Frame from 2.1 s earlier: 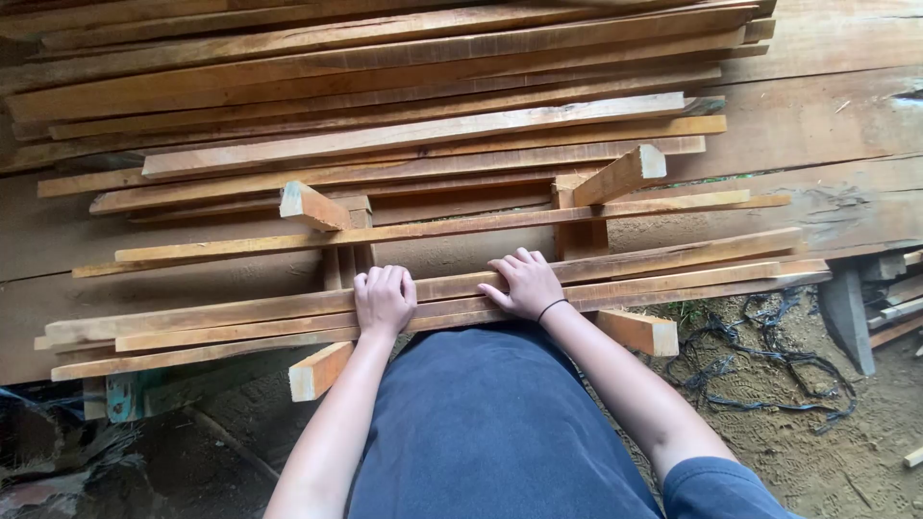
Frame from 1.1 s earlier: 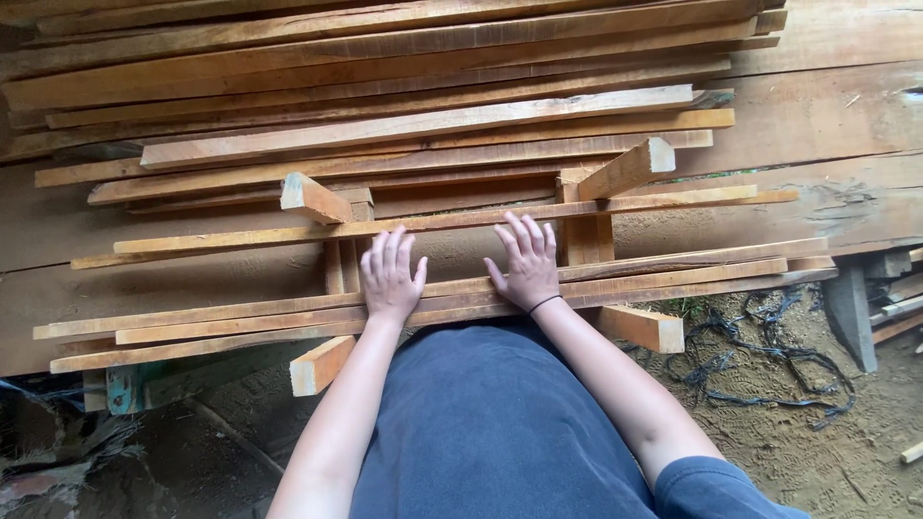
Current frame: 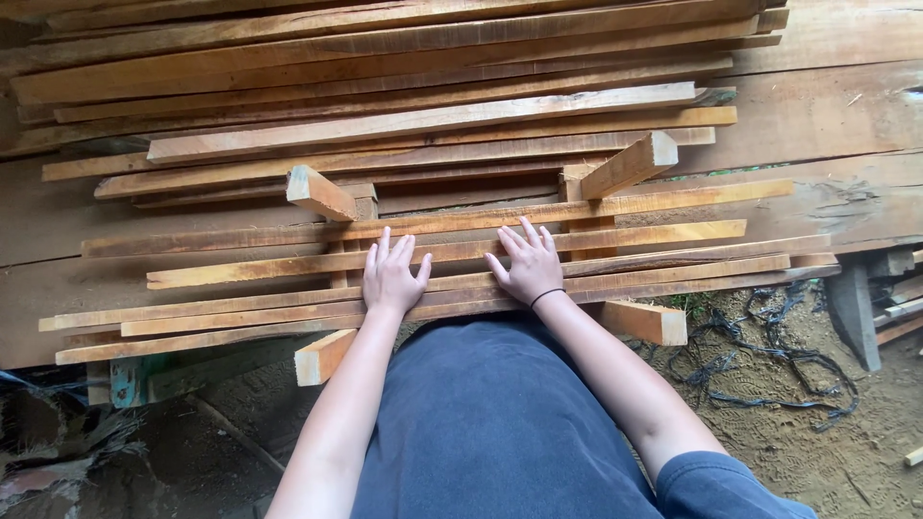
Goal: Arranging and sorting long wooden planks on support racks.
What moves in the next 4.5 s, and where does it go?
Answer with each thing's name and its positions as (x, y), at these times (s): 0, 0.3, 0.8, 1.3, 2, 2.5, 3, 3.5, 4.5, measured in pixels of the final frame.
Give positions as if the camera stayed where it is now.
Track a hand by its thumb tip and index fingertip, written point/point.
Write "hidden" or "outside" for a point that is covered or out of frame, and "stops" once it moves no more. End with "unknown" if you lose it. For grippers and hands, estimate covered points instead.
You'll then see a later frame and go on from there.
short yellow wooden plank: (450, 252) (451, 261) (454, 267) (452, 267) (449, 266) (452, 270) (449, 272) (449, 272) hidden
long brown and yellow wooden plank: (444, 222) (444, 222) (444, 222) (444, 222) (444, 222) (444, 222) (441, 233) (441, 258) (457, 252)
left hand: (429, 256)/(413, 239) (428, 258)/(411, 259) (427, 260)/(415, 274) (417, 255)/(409, 269) (419, 253)/(413, 272) (421, 255)/(412, 266) (437, 251)/(413, 222) (420, 242)/(408, 258) (417, 244)/(411, 256)
right hand: (487, 256)/(499, 231) (487, 258)/(499, 245) (479, 255)/(503, 261) (489, 251)/(510, 260) (485, 251)/(500, 263) (488, 259)/(498, 262) (488, 245)/(508, 211) (483, 244)/(511, 244) (487, 252)/(506, 241)

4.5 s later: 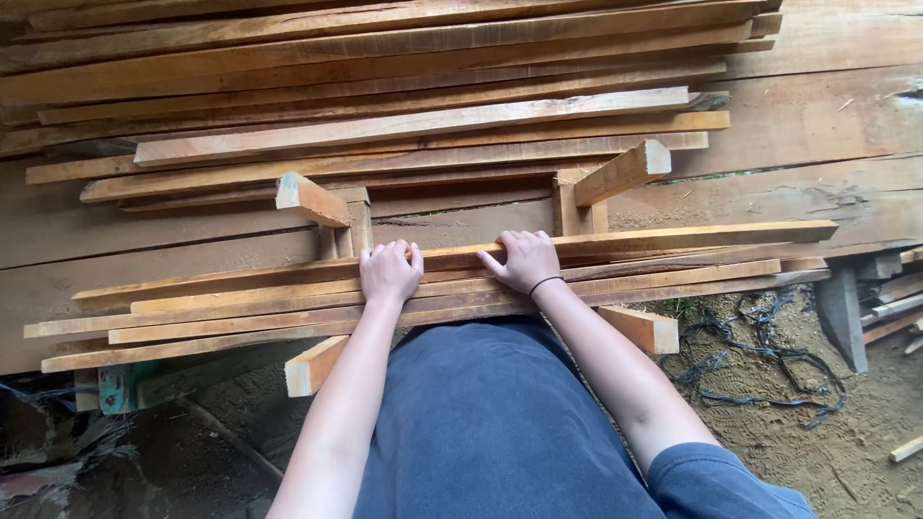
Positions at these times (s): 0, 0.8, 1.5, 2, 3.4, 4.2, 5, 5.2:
long brown and yellow wooden plank: (453, 257) (439, 268) (436, 273) (426, 275) (430, 217) stops
long cracked wooden plank: (437, 287) (437, 287) (435, 286) (424, 290) (427, 231) stops
short tan wooden plank: (450, 300) (450, 300) (450, 300) (438, 302) (439, 244) stops
long pale-edged wooden plank: (443, 313) (443, 313) (443, 313) (432, 315) (434, 257) (446, 301) (443, 311) (448, 311)
left hand: (412, 248)/(406, 260) (406, 250)/(403, 266) (413, 271)/(406, 272) (381, 322)/(396, 338) (414, 293)/(390, 253) (425, 322)/(403, 288) (420, 293)/(409, 309) (417, 296)/(409, 310)
right hand: (483, 256)/(501, 245) (482, 264)/(501, 253) (476, 281)/(490, 259) (541, 315)/(536, 329) (503, 279)/(526, 238) (502, 300)/(513, 269) (494, 291)/(516, 306) (500, 294)/(518, 303)

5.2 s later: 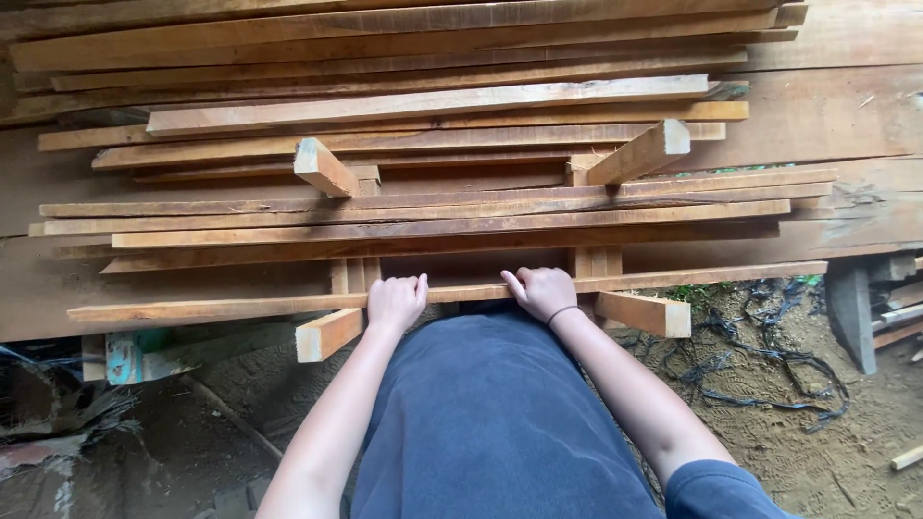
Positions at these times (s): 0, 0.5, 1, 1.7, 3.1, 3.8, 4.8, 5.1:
orange wooden plank with angled end: (447, 244) (447, 244) (447, 244) (450, 255) (445, 280) (446, 281) (443, 296) (439, 299)
left hand: (422, 278)/(414, 292) (428, 313)/(417, 296) (428, 269)/(416, 277) (435, 274)/(411, 248) (427, 263)/(412, 283) (425, 268)/(412, 284) (420, 313)/(416, 291) (416, 268)/(405, 284)
right hand: (505, 276)/(523, 287) (517, 305)/(520, 288) (503, 269)/(511, 263) (494, 260)/(513, 240) (486, 271)/(510, 268) (490, 278)/(514, 279) (510, 301)/(514, 290) (496, 284)/(502, 285)

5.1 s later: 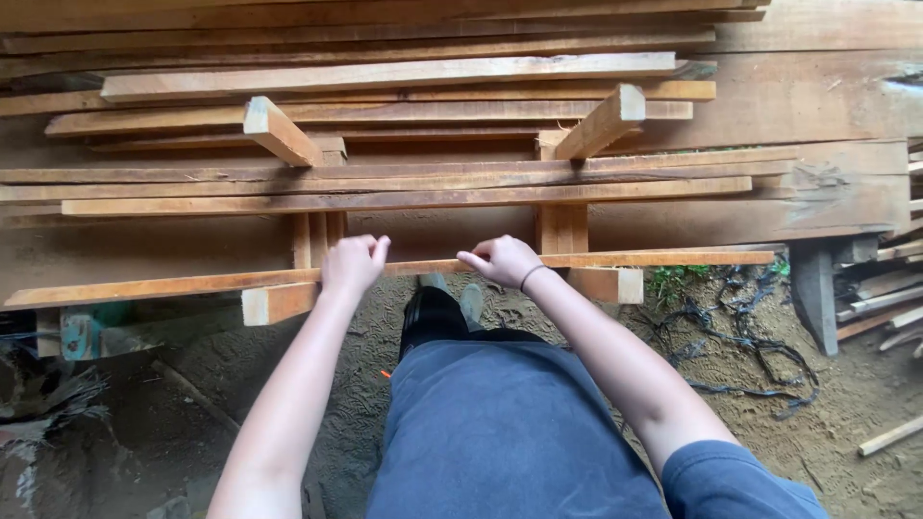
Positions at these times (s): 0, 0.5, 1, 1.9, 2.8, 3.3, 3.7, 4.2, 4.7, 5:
short tan wooden plank: (410, 199) (415, 199) (428, 207) (426, 241) (432, 250) stops
long orange wooden plank: hidden hidden hidden (421, 206) (421, 206) (421, 206) (424, 206) (420, 236) stops
left hand: (386, 242)/(375, 259) (382, 226)/(370, 199) (390, 227)/(373, 203) (382, 228)/(377, 228) (387, 226)/(378, 246) (382, 227)/(372, 252) (382, 232)/(378, 228) (396, 231)/(374, 216) (388, 231)/(373, 246) (389, 231)/(377, 243)
right hand: (464, 258)/(472, 261) (476, 224)/(483, 192) (480, 222)/(486, 197) (481, 225)/(484, 223) (474, 234)/(487, 245) (479, 230)/(496, 246) (483, 224)/(488, 211) (473, 229)/(491, 222) (472, 232)/(491, 237) (469, 230)/(484, 237)

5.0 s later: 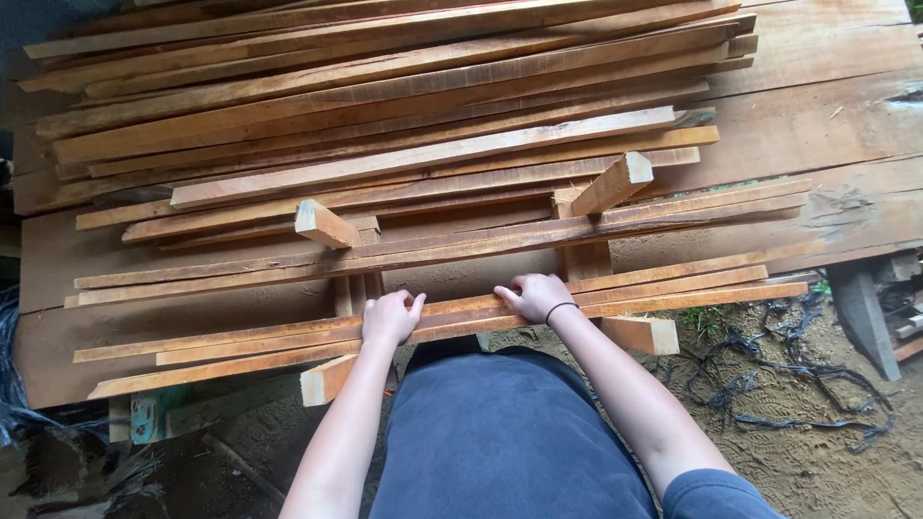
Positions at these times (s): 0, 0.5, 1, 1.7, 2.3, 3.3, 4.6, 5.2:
long cracked wooden plank: (444, 252) (445, 256) (447, 260) (453, 286) (453, 287) (453, 305) (451, 311) (447, 318)
left hand: (422, 299)/(411, 310) (425, 295)/(403, 262) (428, 295)/(399, 261) (430, 295)/(417, 285) (432, 298)/(416, 284) (423, 295)/(412, 304) (437, 308)/(416, 316) (429, 317)/(420, 315)
right hand: (498, 291)/(512, 294) (504, 282)/(517, 244) (504, 282)/(518, 244) (507, 285)/(514, 261) (504, 290)/(514, 268) (509, 298)/(521, 290) (496, 313)/(507, 299) (489, 319)/(496, 304)

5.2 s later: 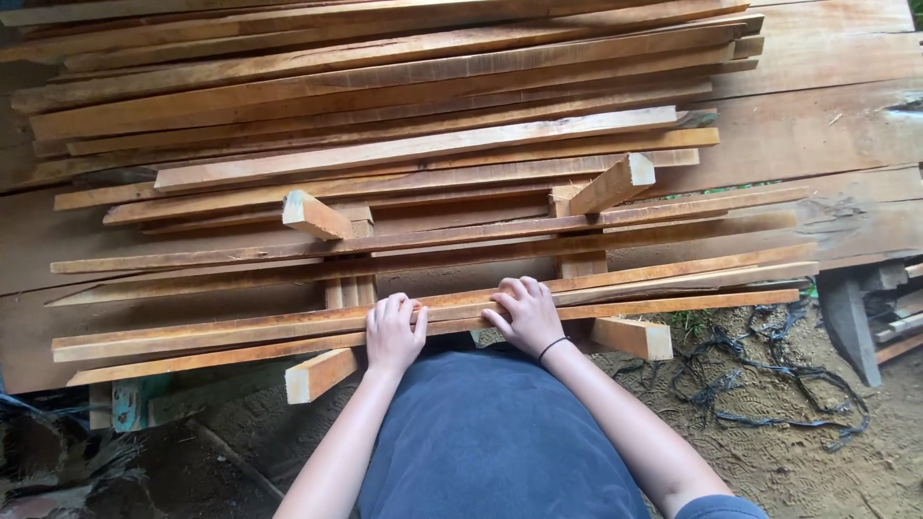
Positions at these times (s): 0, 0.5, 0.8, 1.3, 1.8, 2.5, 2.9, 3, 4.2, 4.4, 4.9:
pale wooden plank with pointed end: (430, 258) (430, 258) (430, 258) (437, 276) (440, 286) (445, 291) (438, 298) (447, 297) (444, 301) stops
left hand: (425, 311)/(416, 308) (429, 309)/(415, 315) (415, 279)/(411, 280) (427, 282)/(404, 278) (429, 283)/(411, 282) (418, 279)/(411, 292) (423, 292)/(408, 302) (431, 288)/(418, 298) (416, 286)/(410, 304) (425, 279)/(418, 295) (441, 278)/(411, 241)
right hand: (486, 314)/(493, 299) (492, 314)/(499, 300) (506, 275)/(508, 271) (502, 276)/(515, 251) (498, 278)/(517, 269) (499, 290)/(511, 273) (491, 297)/(516, 282) (491, 296)/(509, 279) (496, 293)/(502, 288) (489, 281)/(505, 291) (487, 270)/(501, 234)

